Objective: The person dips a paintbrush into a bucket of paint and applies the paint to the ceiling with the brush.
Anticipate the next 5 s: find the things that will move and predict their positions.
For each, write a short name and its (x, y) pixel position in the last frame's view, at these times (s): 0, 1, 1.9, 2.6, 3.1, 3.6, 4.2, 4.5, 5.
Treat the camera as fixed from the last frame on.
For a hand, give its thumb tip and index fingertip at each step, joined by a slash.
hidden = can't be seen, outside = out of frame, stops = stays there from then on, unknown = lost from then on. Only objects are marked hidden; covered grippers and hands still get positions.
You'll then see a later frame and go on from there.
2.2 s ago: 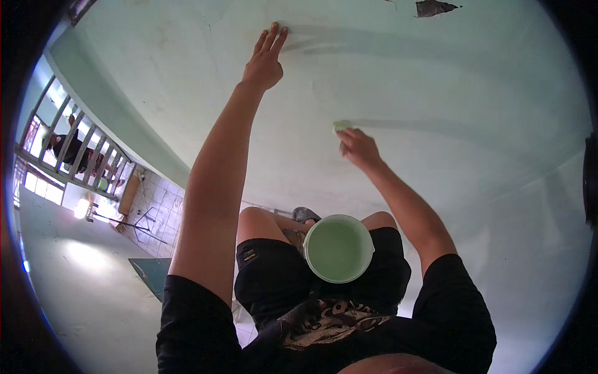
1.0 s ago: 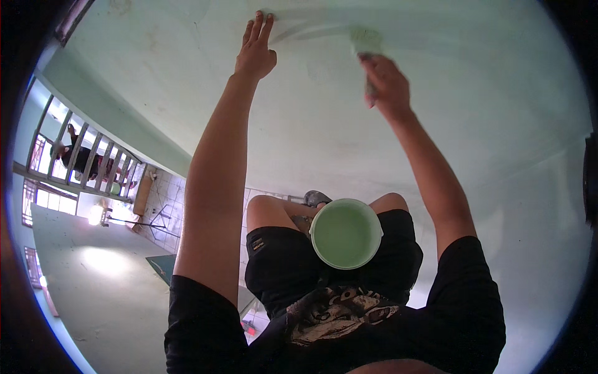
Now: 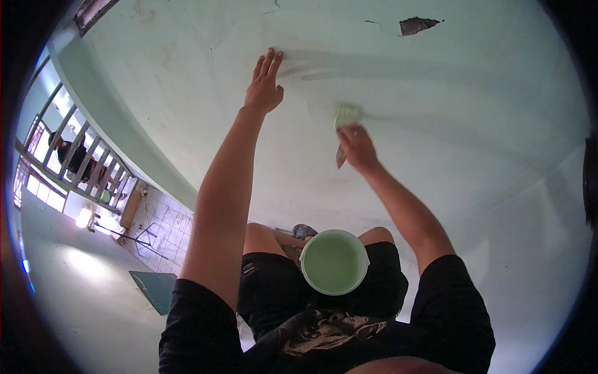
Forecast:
paintbrush with pale green bristles: (346, 128) (335, 156) (355, 91) (365, 7) outside outside (348, 98) (364, 47) (341, 144)
right hand: (343, 145)/(339, 131) (340, 164)/(336, 156) (353, 93)/(352, 90) (367, 29)/(357, 4) outside outside (356, 107)/(343, 94) (366, 74)/(355, 54) (344, 146)/(340, 142)

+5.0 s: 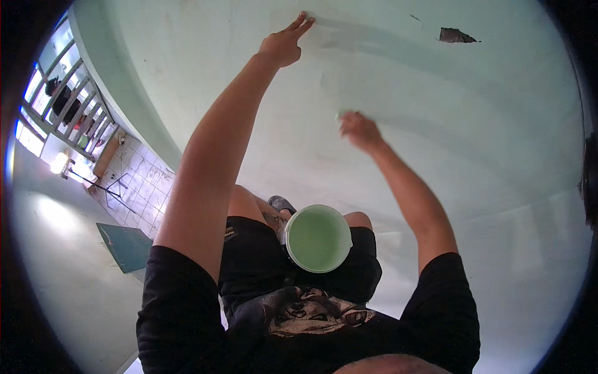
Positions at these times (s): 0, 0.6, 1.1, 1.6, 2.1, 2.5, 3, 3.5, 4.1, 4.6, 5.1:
paintbrush with pale green bristles: (344, 122) (360, 102) (410, 64) (346, 139) (359, 91) (362, 71) (346, 104) (344, 125) (341, 145) (351, 186) (327, 187)
left hand: (289, 49)/(311, 20) (289, 45)/(309, 16) (285, 48)/(306, 18) (286, 52)/(307, 21) (286, 49)/(305, 18) (284, 54)/(303, 24) (284, 52)/(305, 23) (284, 54)/(305, 24) (286, 65)/(296, 36) (298, 201)/(302, 196) (284, 201)/(289, 200)
right hand: (347, 124)/(343, 119) (352, 117)/(352, 108) (400, 83)/(400, 65) (346, 148)/(345, 141) (349, 108)/(350, 99) (360, 75)/(362, 73) (340, 118)/(342, 112) outside (330, 163)/(334, 153) (348, 187)/(352, 185) (325, 186)/(328, 184)

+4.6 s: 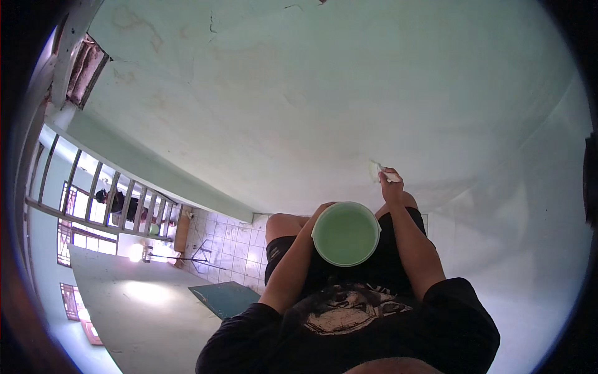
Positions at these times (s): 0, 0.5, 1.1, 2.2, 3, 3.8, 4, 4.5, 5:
paintbrush with pale green bristles: (382, 173) (364, 184) (361, 183) (348, 116) (369, 201) (373, 204) (377, 202) (395, 191) (375, 202)
small bucket of green paint: (346, 234) (343, 235) (343, 235) (349, 235) (336, 248) (341, 246) stops
left hand: (338, 208)/(343, 202) (326, 213)/(331, 210) (326, 216)/(330, 213) (337, 209)/(340, 207) (329, 189)/(339, 190) (338, 196)/(346, 195) (340, 197)/(346, 197) (348, 200)/(352, 202) (337, 200)/(344, 205)
right hand: (379, 175)/(383, 172) (362, 183)/(364, 180) (358, 181)/(362, 178) (348, 132)/(342, 118) (372, 205)/(374, 198) (373, 211)/(376, 203) (379, 208)/(382, 202) (395, 197)/(398, 191) (376, 208)/(377, 202)

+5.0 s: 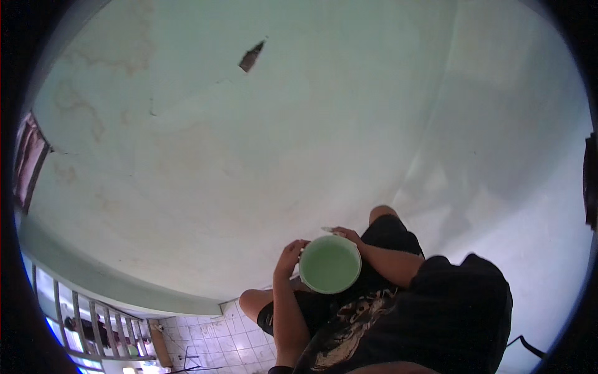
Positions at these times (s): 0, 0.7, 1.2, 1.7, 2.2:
paintbrush with pale green bristles: (333, 231) (357, 234) (359, 236) (358, 235) (353, 234)
small bucket of green paint: (330, 265) (335, 267) (335, 269) (336, 269) (323, 278)
left hand: (302, 241)/(310, 243) (313, 248)/(315, 244) (315, 252)/(321, 244) (312, 250)/(315, 246) (307, 261)/(309, 258)
right hand: (336, 235)/(334, 229) (352, 247)/(353, 235) (357, 249)/(356, 236) (355, 248)/(355, 236) (351, 246)/(350, 235)

